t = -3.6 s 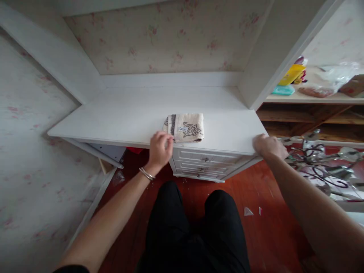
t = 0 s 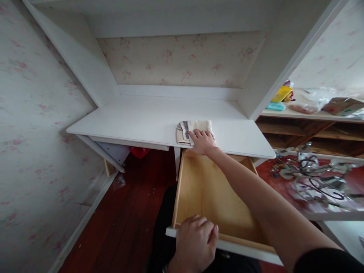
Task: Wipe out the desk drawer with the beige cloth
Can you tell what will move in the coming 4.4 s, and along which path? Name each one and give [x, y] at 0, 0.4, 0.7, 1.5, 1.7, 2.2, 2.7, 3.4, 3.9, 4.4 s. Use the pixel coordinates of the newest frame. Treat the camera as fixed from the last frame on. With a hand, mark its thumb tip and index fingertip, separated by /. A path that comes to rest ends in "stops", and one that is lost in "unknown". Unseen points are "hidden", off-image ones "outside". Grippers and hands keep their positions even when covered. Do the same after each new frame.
beige patterned cloth: [195, 132] [203, 148] [200, 169] [199, 169] [199, 170] [224, 173] [227, 175] [236, 210] [234, 210] [210, 202]
right hand: [187, 149]/[189, 132] [203, 158]/[194, 149] [200, 177]/[192, 170] [189, 170]/[190, 160] [189, 171]/[190, 162] [217, 173]/[215, 165] [220, 176]/[218, 167] [245, 228]/[226, 204] [245, 231]/[224, 209] [212, 219]/[199, 198]

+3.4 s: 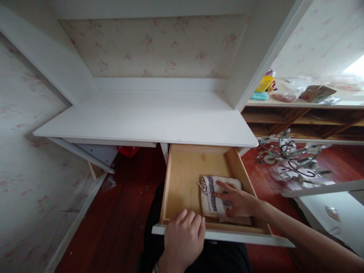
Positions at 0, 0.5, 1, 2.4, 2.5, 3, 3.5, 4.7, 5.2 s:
beige patterned cloth: [223, 199] [222, 199] [198, 195] [196, 163] [207, 163] [217, 173] [221, 198] [186, 162] [214, 164]
right hand: [232, 215]/[214, 194] [231, 218]/[212, 200] [201, 210]/[188, 192] [196, 176]/[190, 162] [208, 175]/[202, 162] [220, 183]/[211, 170] [233, 214]/[215, 194] [186, 173]/[182, 161] [218, 174]/[212, 162]

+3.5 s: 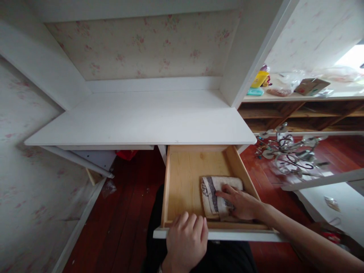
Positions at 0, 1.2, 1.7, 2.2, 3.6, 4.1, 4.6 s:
beige patterned cloth: [222, 197] [185, 163] [214, 163] [222, 197] [184, 163] [213, 163] [223, 195]
right hand: [235, 213]/[216, 194] [185, 174]/[180, 163] [218, 173]/[211, 161] [234, 210]/[219, 197] [183, 172]/[179, 163] [215, 169]/[210, 161] [232, 202]/[220, 194]

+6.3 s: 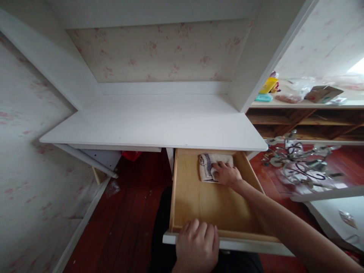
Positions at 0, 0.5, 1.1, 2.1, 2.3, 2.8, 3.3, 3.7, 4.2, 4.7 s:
beige patterned cloth: [216, 168] [228, 192] [206, 200] [195, 202] [196, 202] [195, 201] [190, 160] [193, 163] [192, 161] [196, 161]
right hand: [217, 172]/[213, 165] [233, 198]/[225, 189] [210, 213]/[203, 202] [191, 190]/[190, 177] [190, 192]/[190, 187] [190, 190]/[189, 184] [189, 158]/[190, 151] [200, 168]/[195, 169] [200, 160]/[188, 161] [204, 162]/[196, 160]

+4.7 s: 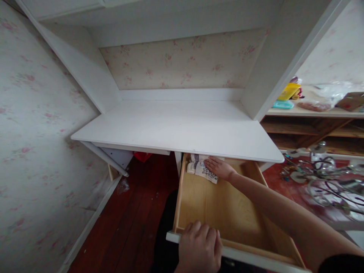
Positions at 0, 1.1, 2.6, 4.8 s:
beige patterned cloth: [204, 167] [254, 220] [190, 169] [251, 235]
left hand: [215, 232]/[214, 241] [216, 243]/[214, 256] [214, 242]/[213, 252] [216, 245]/[213, 256]
right hand: [212, 168]/[204, 165] [260, 232]/[264, 230] [185, 172]/[187, 168] [241, 236]/[242, 231]

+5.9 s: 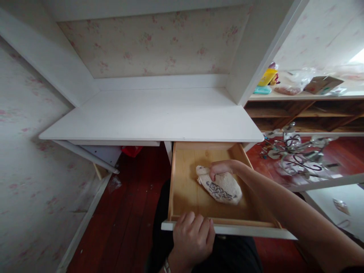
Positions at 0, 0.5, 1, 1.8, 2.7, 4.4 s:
beige patterned cloth: [221, 186] [210, 185] [204, 177] [245, 177] [229, 179] [181, 157]
right hand: [213, 181]/[213, 182] [204, 180]/[203, 181] [198, 168]/[198, 173] [239, 177]/[239, 182] [231, 175]/[221, 173] [177, 158]/[175, 153]

